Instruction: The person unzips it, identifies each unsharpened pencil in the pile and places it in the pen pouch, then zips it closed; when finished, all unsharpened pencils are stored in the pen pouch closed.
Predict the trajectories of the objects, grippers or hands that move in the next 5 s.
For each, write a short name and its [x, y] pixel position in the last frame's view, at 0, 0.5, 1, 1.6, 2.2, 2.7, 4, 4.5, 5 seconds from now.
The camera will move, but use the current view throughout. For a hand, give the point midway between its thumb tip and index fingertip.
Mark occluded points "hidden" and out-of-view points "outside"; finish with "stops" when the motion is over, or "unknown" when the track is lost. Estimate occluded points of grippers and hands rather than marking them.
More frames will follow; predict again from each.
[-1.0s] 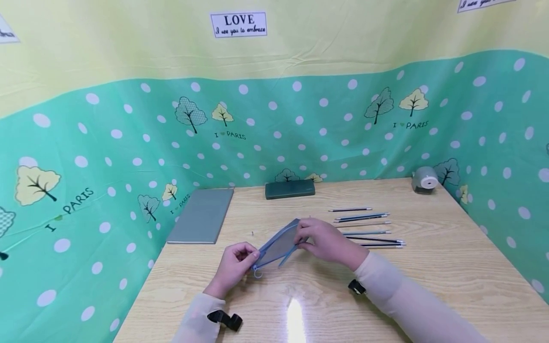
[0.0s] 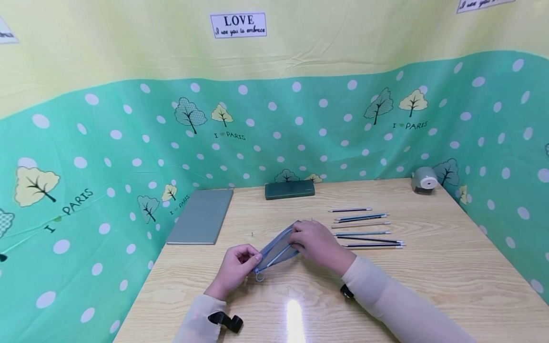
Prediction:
right hand: [287, 248] [287, 248] [288, 249] [288, 249] [289, 247] [291, 243] [326, 220] [346, 213] [354, 219]

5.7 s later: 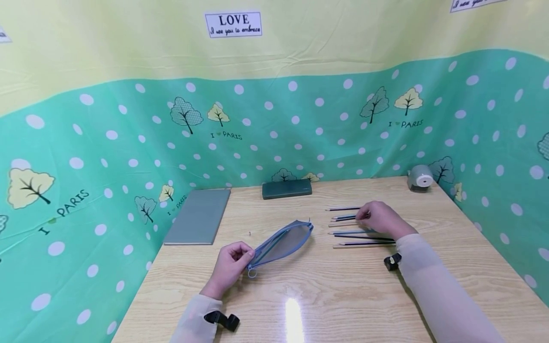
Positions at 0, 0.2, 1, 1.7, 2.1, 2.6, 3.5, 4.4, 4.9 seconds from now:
natural wood unsharpened pencil: [355, 225] [355, 225] [355, 225] [353, 223] [345, 213] [333, 214] [311, 229] [282, 250] [281, 253]
right hand: [357, 222] [357, 224] [357, 226] [356, 222] [349, 215] [339, 214] [318, 229] [287, 245] [284, 250]

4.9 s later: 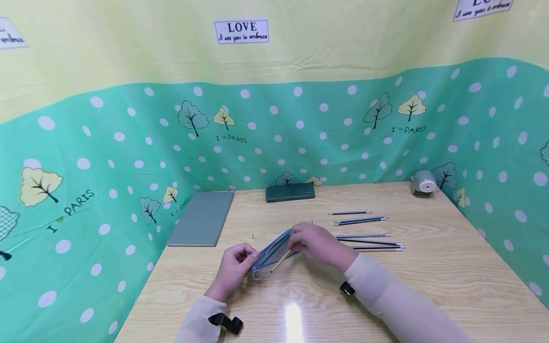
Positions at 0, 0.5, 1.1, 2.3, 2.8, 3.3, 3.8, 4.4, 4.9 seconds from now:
natural wood unsharpened pencil: [286, 254] [280, 251] [278, 246] stops
right hand: [288, 252] [282, 251] [286, 250] [329, 241] [353, 233] [363, 229] [368, 229] [373, 233] [372, 236]

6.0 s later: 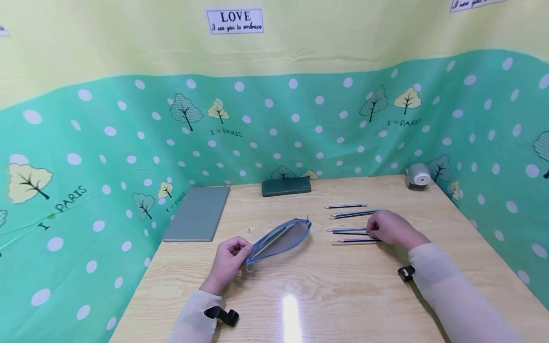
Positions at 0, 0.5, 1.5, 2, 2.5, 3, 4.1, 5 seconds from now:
black unsharpened pencil: [363, 233] [359, 222] [325, 223] [308, 229] [289, 235] [281, 239] [276, 244] [273, 241]
right hand: [368, 236] [364, 223] [328, 223] [310, 226] [295, 231] [286, 238] stops

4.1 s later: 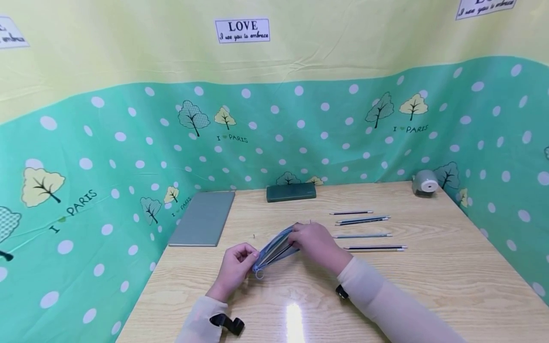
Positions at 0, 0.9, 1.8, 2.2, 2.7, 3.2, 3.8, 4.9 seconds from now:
right hand: [288, 247] [289, 244] [313, 240] [339, 241] [362, 237] [370, 236] [373, 243] [374, 250]

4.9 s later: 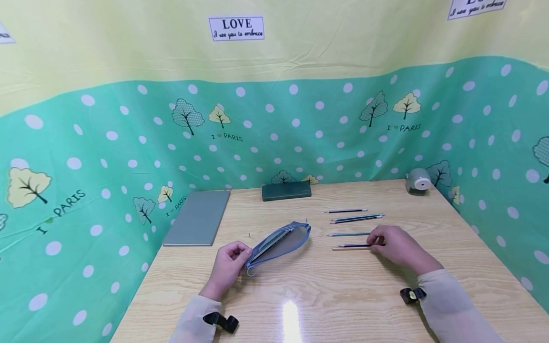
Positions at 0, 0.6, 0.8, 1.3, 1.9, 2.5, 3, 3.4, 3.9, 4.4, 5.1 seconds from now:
natural wood unsharpened pencil: [365, 249] [363, 249] [363, 249] [364, 251] [365, 253] [361, 250] [359, 244] [356, 239] [344, 233] [327, 232] [309, 236]
right hand: [368, 248] [368, 249] [368, 249] [367, 253] [368, 256] [365, 251] [360, 245] [354, 241] [345, 231] [331, 228] [311, 235]

